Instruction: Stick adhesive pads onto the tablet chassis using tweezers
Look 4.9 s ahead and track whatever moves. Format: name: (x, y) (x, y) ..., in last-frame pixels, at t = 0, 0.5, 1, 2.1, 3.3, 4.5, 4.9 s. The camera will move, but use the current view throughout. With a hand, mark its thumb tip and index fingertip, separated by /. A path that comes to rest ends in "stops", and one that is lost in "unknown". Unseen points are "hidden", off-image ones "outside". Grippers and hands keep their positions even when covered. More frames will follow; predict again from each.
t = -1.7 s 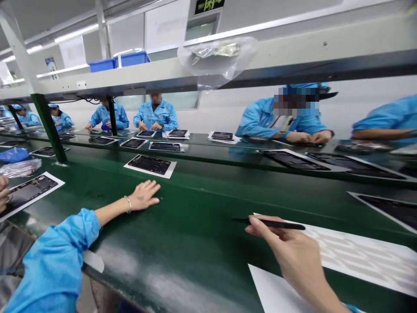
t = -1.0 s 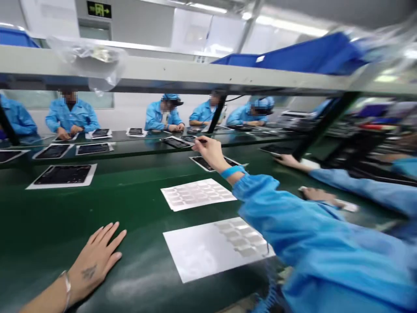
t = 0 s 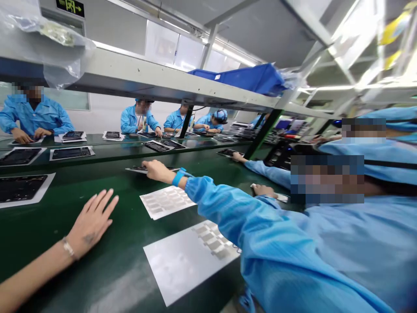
black tweezers: (192, 175) (223, 210) (252, 227) (230, 237) (186, 221) (115, 227) (115, 226)
black tablet chassis on white liner: (153, 170) (96, 293) outside outside outside outside outside
silver adhesive pad: hidden hidden hidden (221, 253) (172, 241) (112, 254) (112, 254)
left hand: (108, 220)/(117, 202) outside (209, 279)/(210, 256) (209, 284)/(223, 272) (99, 250)/(101, 247) (97, 263)/(103, 261) (97, 263)/(104, 260)
right hand: (146, 175)/(143, 170) (211, 210)/(198, 198) (245, 227)/(237, 224) (221, 237)/(224, 247) (182, 219)/(176, 230) (105, 228)/(120, 239) (106, 229)/(121, 239)

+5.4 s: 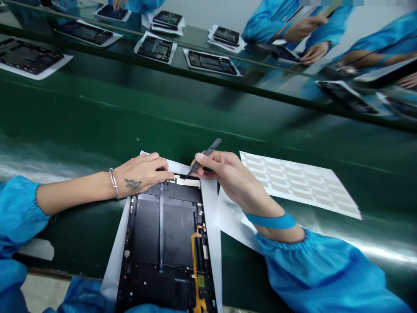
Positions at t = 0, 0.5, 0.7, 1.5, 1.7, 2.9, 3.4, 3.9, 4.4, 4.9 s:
black tweezers: (205, 156) (205, 155) (206, 156) (201, 176) (204, 174) (231, 170) (230, 171) (228, 170) (227, 168) (228, 164)
black tablet chassis on white liner: (167, 246) (165, 242) (163, 239) (164, 241) (163, 240) (162, 240) (162, 239) (161, 238) (159, 234) (157, 232)
left hand: (162, 177)/(171, 179) (160, 176)/(171, 177) (159, 176)/(171, 176) (161, 177)/(168, 176) (161, 177)/(169, 176) (159, 177)/(174, 178) (159, 177)/(173, 178) (161, 178)/(176, 177) (159, 177)/(175, 176) (157, 175)/(179, 174)
right hand: (192, 153)/(202, 172) (192, 152)/(198, 170) (194, 155)/(196, 169) (189, 175)/(182, 178) (190, 175)/(183, 178) (219, 167)/(209, 175) (218, 168)/(209, 177) (219, 166)/(209, 175) (221, 162)/(208, 173) (224, 161)/(208, 170)

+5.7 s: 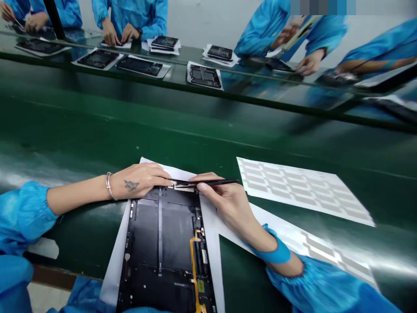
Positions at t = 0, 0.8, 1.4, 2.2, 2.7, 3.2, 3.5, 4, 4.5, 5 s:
black tweezers: (208, 183) (235, 179) (227, 197) (242, 189) (278, 218) hidden hidden hidden hidden outside
black tablet chassis on white liner: (165, 250) (166, 250) (168, 250) (163, 248) (158, 146) (118, 82) (123, 75) (56, 88) stops
black tablet chassis on white liner: hidden hidden hidden (359, 135) (359, 135) (340, 114) (324, 116) (206, 117) (152, 212) (145, 222)
silver adhesive pad: (184, 189) (184, 185) (184, 185) (184, 185) (149, 101) hidden hidden hidden hidden hidden
left hand: (158, 182)/(173, 188) (175, 181)/(172, 181) (197, 184)/(192, 175) (165, 174)/(166, 160) (132, 102)/(134, 106) (81, 73)/(68, 63) (84, 81)/(81, 66) (185, 139)/(199, 125) outside (307, 295)/(342, 287)
right hand: (198, 183)/(189, 185) (224, 177)/(214, 180) (216, 189)/(203, 178) (228, 187)/(218, 177) (265, 216)/(250, 203) (305, 120)/(315, 113) (288, 118)/(297, 112) (238, 141)/(221, 128) unknown

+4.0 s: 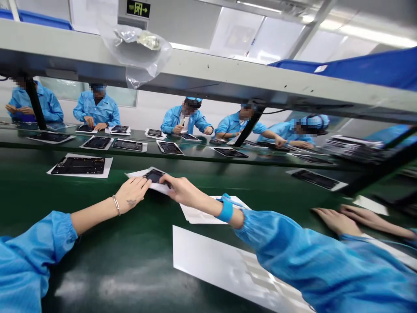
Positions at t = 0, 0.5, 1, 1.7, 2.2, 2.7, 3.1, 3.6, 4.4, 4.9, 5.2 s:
black tweezers: hidden (311, 232) (306, 272) (299, 267) (300, 270) (208, 233) (157, 212) stops
black tablet chassis on white liner: (155, 177) (127, 270) (123, 289) (123, 289) (123, 289) (141, 303) outside outside stops
silver adhesive pad: hidden hidden hidden (278, 281) (270, 276) (193, 247) (146, 230) stops
left hand: (142, 193)/(149, 183) outside outside/(274, 297) outside/(281, 305) outside/(283, 308) (133, 221)/(134, 221) (126, 233)/(135, 230) (128, 233)/(136, 234) (128, 233)/(137, 233) (125, 233)/(138, 232) (124, 234)/(139, 233)
right hand: (172, 191)/(161, 184) (301, 233)/(277, 224) (291, 268)/(285, 270) (282, 262)/(283, 274) (289, 262)/(294, 278) unknown

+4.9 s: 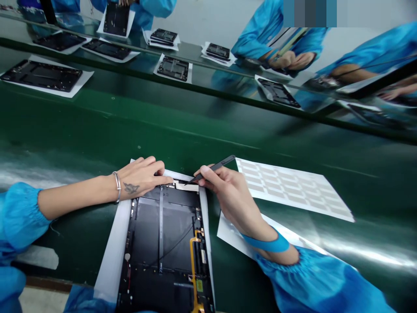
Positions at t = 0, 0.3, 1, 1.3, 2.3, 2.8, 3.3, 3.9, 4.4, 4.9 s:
black tweezers: (212, 170) (212, 169) (210, 175) (201, 178) (226, 177) (227, 176) (228, 174) (210, 179) (207, 182) (229, 184)
black tablet chassis on white liner: (166, 247) (166, 247) (161, 246) (162, 247) (161, 244) (160, 243) (156, 238) (159, 243) (162, 248) (159, 245)
left hand: (153, 181)/(169, 182) (152, 181)/(171, 183) (152, 180)/(170, 181) (153, 180)/(169, 181) (158, 182)/(173, 183) (158, 182)/(176, 183) (164, 182)/(184, 183) (153, 184)/(169, 185) (157, 186)/(171, 187) (163, 183)/(169, 184)
right hand: (199, 166)/(198, 178) (199, 166)/(196, 176) (197, 172)/(190, 178) (188, 175)/(182, 179) (214, 174)/(207, 179) (213, 175)/(207, 180) (215, 171)/(207, 176) (197, 180)/(191, 188) (194, 182)/(187, 186) (218, 184)/(210, 187)

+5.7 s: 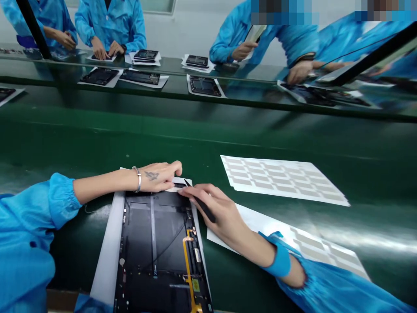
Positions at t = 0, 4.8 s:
black tweezers: (201, 203) (225, 196)
black tablet chassis on white liner: (160, 250) (59, 121)
left hand: (171, 185)/(178, 178) (169, 159)/(176, 152)
right hand: (194, 200)/(179, 193) (212, 202)/(200, 194)

